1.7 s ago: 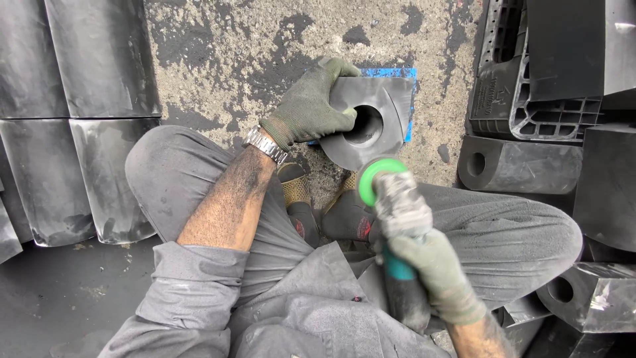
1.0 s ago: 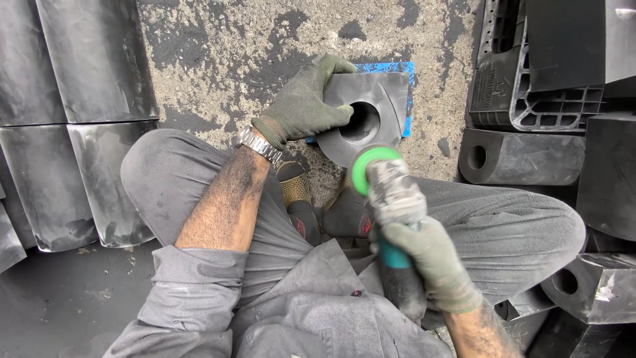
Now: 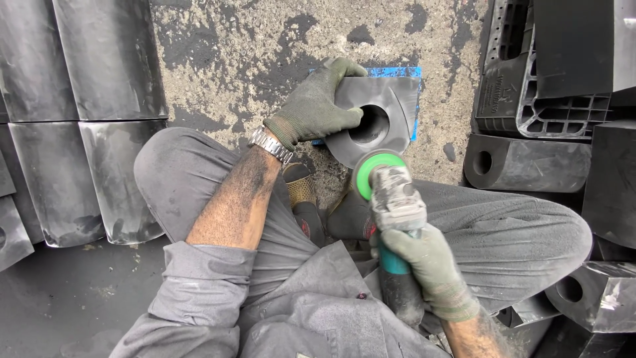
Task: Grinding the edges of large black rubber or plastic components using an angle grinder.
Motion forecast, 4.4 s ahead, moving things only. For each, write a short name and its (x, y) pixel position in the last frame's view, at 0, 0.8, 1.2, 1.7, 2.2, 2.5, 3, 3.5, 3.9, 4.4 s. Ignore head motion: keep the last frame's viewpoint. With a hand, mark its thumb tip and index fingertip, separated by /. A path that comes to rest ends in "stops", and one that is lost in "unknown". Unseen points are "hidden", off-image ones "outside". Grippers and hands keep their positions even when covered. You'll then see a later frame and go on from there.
teal angle grinder with green disc: (397, 234) (388, 228) (376, 225) (372, 226) (383, 230) (406, 220) (400, 240) (382, 241) (413, 234) (445, 231)
left hand: (360, 118)/(362, 74) (353, 86)/(361, 75) (352, 85)/(360, 75) stops
right hand: (384, 236)/(375, 232) (378, 227)/(370, 225) (369, 226)/(363, 222) (364, 225)/(359, 224) (375, 228)/(368, 224) (398, 217)/(388, 213) (394, 236)/(384, 230) (374, 246)/(367, 238) (404, 232)/(392, 227) (444, 226)/(425, 221)

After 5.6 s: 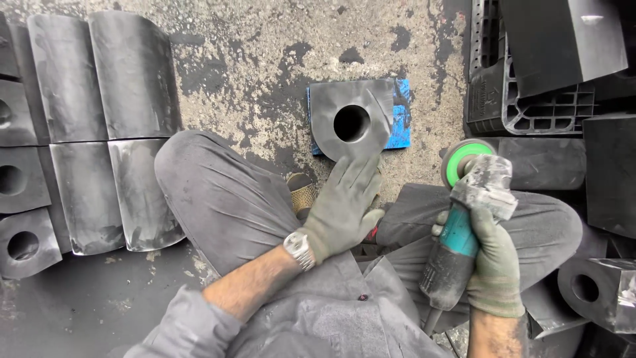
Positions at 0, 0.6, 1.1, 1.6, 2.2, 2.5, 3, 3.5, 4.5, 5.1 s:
teal angle grinder with green disc: (463, 224) (450, 236) (450, 239) (443, 238) (424, 243) (402, 239) (368, 219) (364, 215) (405, 234) (395, 233)
black D-shaped rubber block with bore: (352, 119) (352, 119) (352, 119) (360, 114) (364, 132) (355, 137) stops
left hand: (383, 213)/(379, 170) (365, 201)/(362, 160) (363, 194)/(354, 155) (354, 123)/(311, 93) (370, 119)/(386, 86) (273, 66)/(289, 62) (255, 61)/(268, 59) (269, 58)/(280, 60) (341, 123)/(334, 95) (343, 127)/(336, 94)
right hand: (484, 209)/(457, 205) (463, 220)/(440, 220) (462, 223)/(440, 219) (453, 224)/(433, 223) (426, 233)/(410, 232) (398, 232)/(389, 231) (361, 209)/(355, 212) (357, 208)/(353, 214) (407, 230)/(392, 226) (392, 234)/(383, 228)

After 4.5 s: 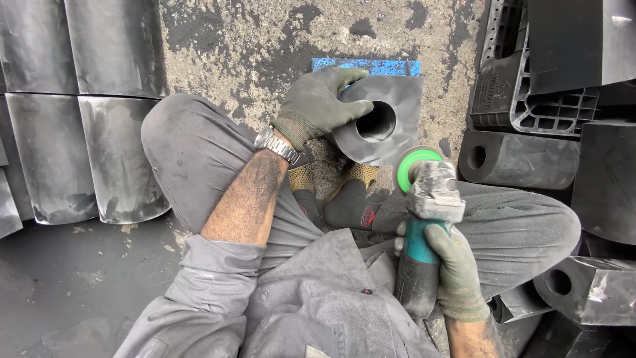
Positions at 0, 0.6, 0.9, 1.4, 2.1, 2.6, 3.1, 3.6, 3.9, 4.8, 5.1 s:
teal angle grinder with green disc: (425, 229) (414, 227) (426, 228) (426, 224) (382, 218) (397, 216) (402, 211) (413, 221) (408, 213) (435, 240) (420, 238)
left hand: (369, 105)/(362, 73) (370, 109)/(365, 71) (369, 109)/(364, 70) (369, 109)/(363, 70) (362, 92)/(364, 73) (361, 89)/(364, 75) (360, 92)/(364, 78) (357, 87)/(363, 80) (354, 81)/(360, 80) (372, 146)/(365, 140) (397, 270)/(384, 264)
right hand: (430, 226)/(410, 219) (412, 229)/(400, 220) (427, 226)/(411, 219) (427, 223)/(412, 214) (379, 220)/(371, 214) (396, 215)/(384, 209) (402, 208)/(388, 201) (413, 218)/(398, 208) (410, 211)/(394, 201) (440, 248)/(420, 229) (426, 240)/(407, 228)

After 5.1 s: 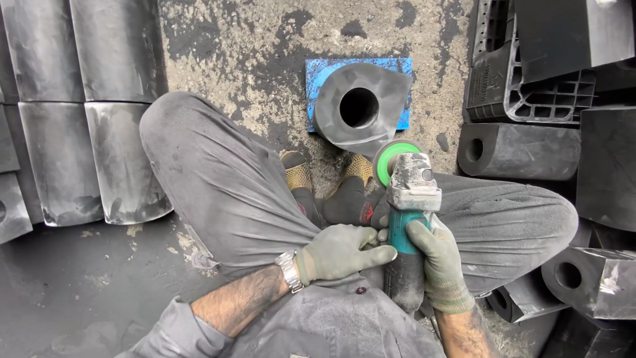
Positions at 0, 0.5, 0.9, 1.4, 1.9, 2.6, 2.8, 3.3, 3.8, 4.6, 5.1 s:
teal angle grinder with green disc: (408, 222) (408, 217) (416, 218) (459, 228) (447, 227) (425, 202) (412, 200) (409, 196) (415, 200) (404, 196) (405, 196)
left hand: (387, 255)/(376, 251) (397, 248)/(388, 247) (402, 244)/(388, 243) (418, 148)/(416, 96) (405, 258)/(395, 234) (423, 260)/(405, 248) (405, 242)/(400, 242) (402, 238)/(400, 245) (406, 238)/(401, 245) (396, 235)/(394, 243) (396, 233)/(392, 242)
right hand: (413, 222)/(396, 214) (414, 216)/(395, 208) (426, 217)/(403, 212) (473, 232)/(444, 215) (458, 231)/(431, 219) (428, 209)/(416, 195) (413, 206)/(406, 189) (410, 204)/(405, 189) (416, 206)/(409, 193) (404, 203)/(397, 188) (405, 201)/(397, 187)

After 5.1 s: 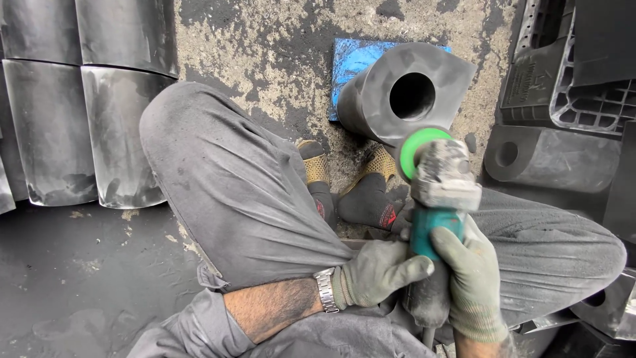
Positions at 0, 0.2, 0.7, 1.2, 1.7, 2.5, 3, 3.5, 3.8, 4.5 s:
teal angle grinder with green disc: (437, 221) (436, 223) (423, 215) (421, 208) (453, 245) (453, 236) (450, 230) (445, 228) (439, 227) (435, 216)
left hand: (425, 263)/(413, 265) (428, 269)/(414, 271) (419, 261)/(410, 264) (414, 256)/(403, 260) (439, 279)/(413, 284) (439, 276)/(412, 282) (438, 273)/(413, 279) (434, 272)/(417, 279) (429, 268)/(413, 274) (431, 261)/(413, 268)
right hand: (439, 229)/(428, 208) (437, 231)/(428, 210) (424, 224)/(418, 199) (422, 219)/(411, 194) (459, 248)/(446, 225) (456, 244)/(441, 226) (454, 238)/(441, 218) (448, 237)/(436, 216) (444, 236)/(433, 213) (438, 225)/(433, 199)

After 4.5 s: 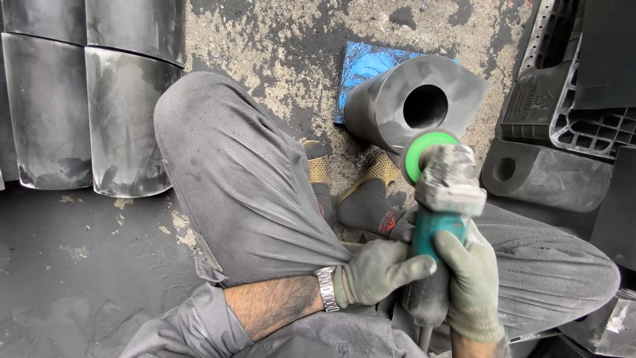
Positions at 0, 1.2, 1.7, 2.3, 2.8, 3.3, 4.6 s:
teal angle grinder with green disc: (438, 223) (456, 252) (457, 233) (457, 211) (455, 207) (468, 193) (506, 269)
left hand: (433, 268)/(412, 273) (441, 301)/(401, 289) (447, 279)/(409, 276) (446, 264)/(424, 263) (443, 253)/(417, 256) (450, 236)/(421, 243) (445, 265)/(423, 214)
right hand: (442, 232)/(437, 205) (463, 262)/(446, 241) (465, 240)/(448, 220) (465, 223)/(448, 201) (461, 219)/(445, 198) (477, 202)/(457, 186) (522, 280)/(494, 247)

